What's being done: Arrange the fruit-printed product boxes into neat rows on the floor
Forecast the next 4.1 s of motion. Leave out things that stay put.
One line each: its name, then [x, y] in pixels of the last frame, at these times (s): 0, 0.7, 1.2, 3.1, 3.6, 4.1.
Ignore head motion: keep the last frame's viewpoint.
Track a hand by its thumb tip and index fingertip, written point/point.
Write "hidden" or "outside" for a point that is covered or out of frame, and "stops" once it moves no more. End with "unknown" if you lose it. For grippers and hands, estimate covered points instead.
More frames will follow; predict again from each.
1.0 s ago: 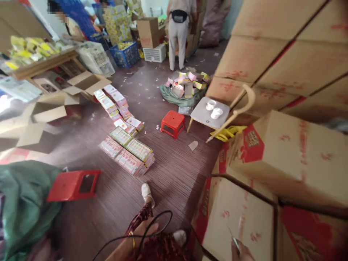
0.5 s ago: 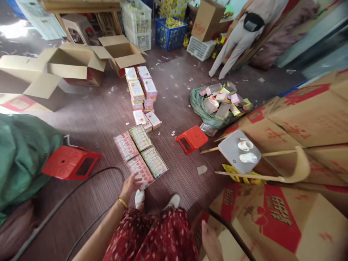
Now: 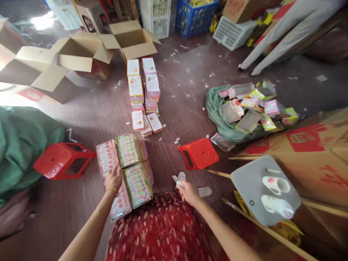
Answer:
pale green utility knife: [178, 181] [140, 139] [139, 149] hidden hidden [164, 163]
left hand: [120, 167]/[119, 163] [133, 145]/[132, 138] [134, 145]/[133, 138] unknown
right hand: [177, 185]/[178, 190] [141, 137]/[141, 142] [142, 150]/[141, 154] [147, 149]/[147, 152] [149, 145]/[148, 147] [165, 162]/[165, 166]

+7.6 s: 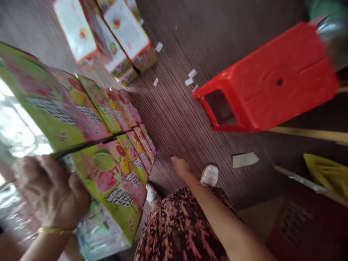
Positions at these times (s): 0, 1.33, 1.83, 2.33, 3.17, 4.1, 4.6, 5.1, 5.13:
pale green utility knife: [173, 159] hidden outside outside [39, 141] [80, 136] [90, 131] [95, 147] [95, 148]

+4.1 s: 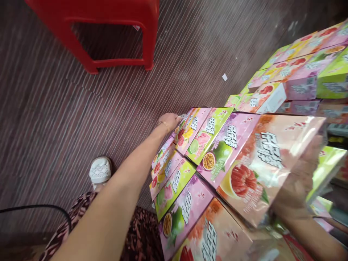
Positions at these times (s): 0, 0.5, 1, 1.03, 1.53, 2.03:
pale green utility knife: [182, 117] [180, 114] [166, 131] [166, 132] [161, 216] hidden
left hand: [181, 119]/[176, 123] [179, 116]/[173, 119] [169, 134]/[163, 136] [166, 135]/[160, 137] [160, 225]/[150, 224] unknown

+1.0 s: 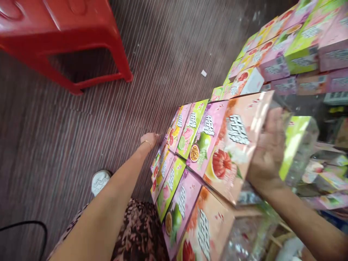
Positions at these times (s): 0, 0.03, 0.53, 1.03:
pale green utility knife: [157, 134] [156, 135] [150, 213] hidden
left hand: [159, 136]/[155, 139] [156, 137]/[152, 141] [148, 220]/[143, 223] unknown
right hand: [256, 139]/[271, 114] [258, 138]/[272, 113] outside [222, 253]/[229, 225]

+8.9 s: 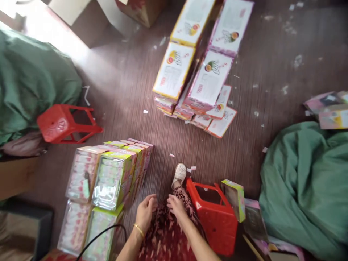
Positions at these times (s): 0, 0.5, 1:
left hand: [155, 197]/[156, 196] outside/[50, 259] [15, 260]/[36, 243]
right hand: [168, 197]/[168, 194] [132, 249]/[139, 240] unknown

